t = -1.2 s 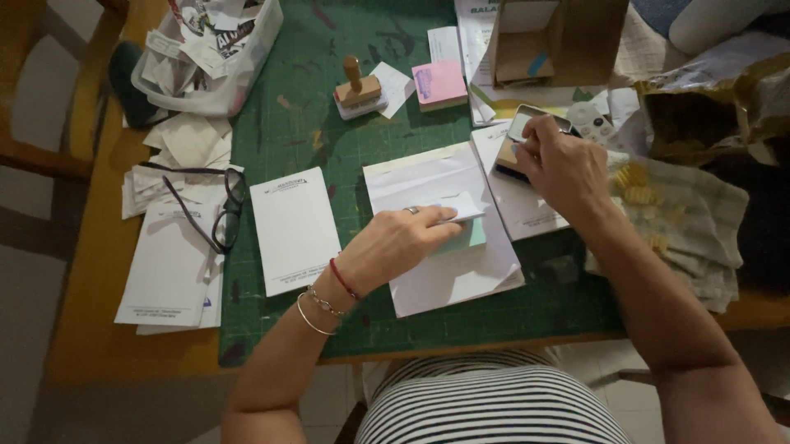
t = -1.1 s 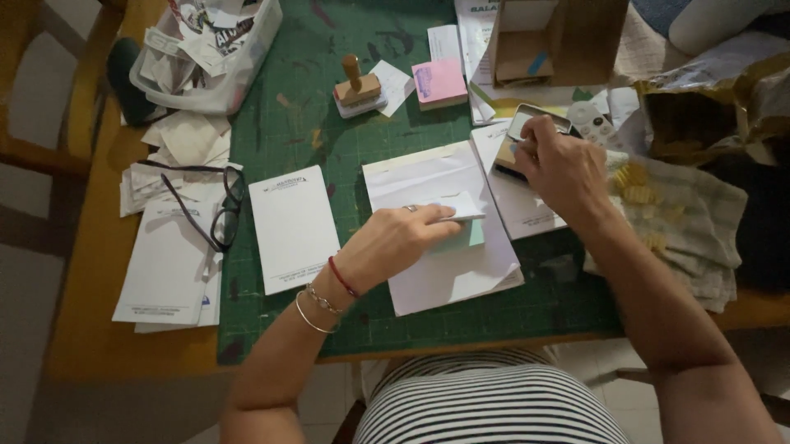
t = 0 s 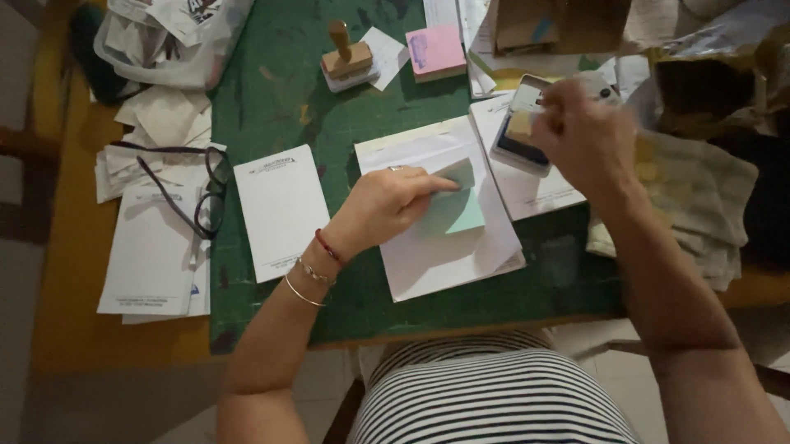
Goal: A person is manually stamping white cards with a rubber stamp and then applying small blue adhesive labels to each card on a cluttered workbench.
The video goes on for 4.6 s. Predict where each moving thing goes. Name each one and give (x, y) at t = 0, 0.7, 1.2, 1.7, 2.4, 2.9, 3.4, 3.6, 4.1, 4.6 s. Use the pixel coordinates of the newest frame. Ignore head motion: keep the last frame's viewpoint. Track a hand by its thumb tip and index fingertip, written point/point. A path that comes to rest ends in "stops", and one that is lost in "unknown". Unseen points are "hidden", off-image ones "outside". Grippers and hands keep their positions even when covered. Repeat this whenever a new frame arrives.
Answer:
wooden rubber stamp: (527, 127) (439, 216) (437, 216) (524, 125) (521, 129) stops
mint-green sticky note pad: (453, 205) (449, 186) (450, 185) (454, 204) stops
left hand: (426, 193)/(454, 188) (429, 187)/(455, 176) (428, 192)/(452, 183) (430, 195)/(442, 200) (440, 226)/(441, 210) (437, 236)/(448, 205) stops
right hand: (542, 110)/(553, 101) (444, 212)/(444, 195) (442, 219)/(448, 202) (544, 110)/(559, 102) (528, 120)/(542, 109) stops

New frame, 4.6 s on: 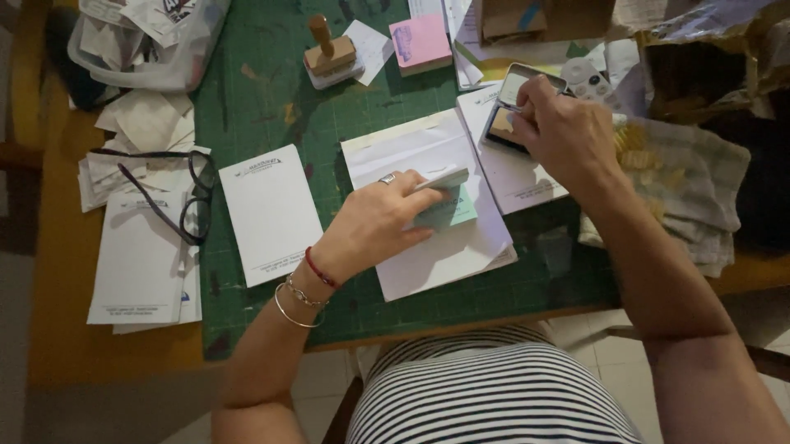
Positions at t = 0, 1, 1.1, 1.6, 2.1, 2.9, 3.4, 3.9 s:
wooden rubber stamp: (507, 125) (506, 125) (506, 124) (508, 121) (456, 203) (432, 209) (488, 169) (512, 122)
mint-green sticky note pad: (447, 202) (448, 202) (448, 201) (445, 201) (434, 200) (438, 183) (444, 201) (453, 205)
left hand: (430, 230)/(440, 198) (425, 203)/(449, 184) (416, 201)/(453, 182) (415, 194)/(437, 189) (418, 185)/(441, 180) (419, 184)/(439, 180) (419, 192)/(441, 185) (434, 206)/(436, 213)
right hand: (513, 117)/(526, 100) (514, 117)/(526, 102) (514, 115)/(526, 101) (520, 111)/(530, 101) (471, 193)/(473, 173) (436, 210)/(434, 190) (504, 156)/(510, 140) (503, 125)/(521, 83)

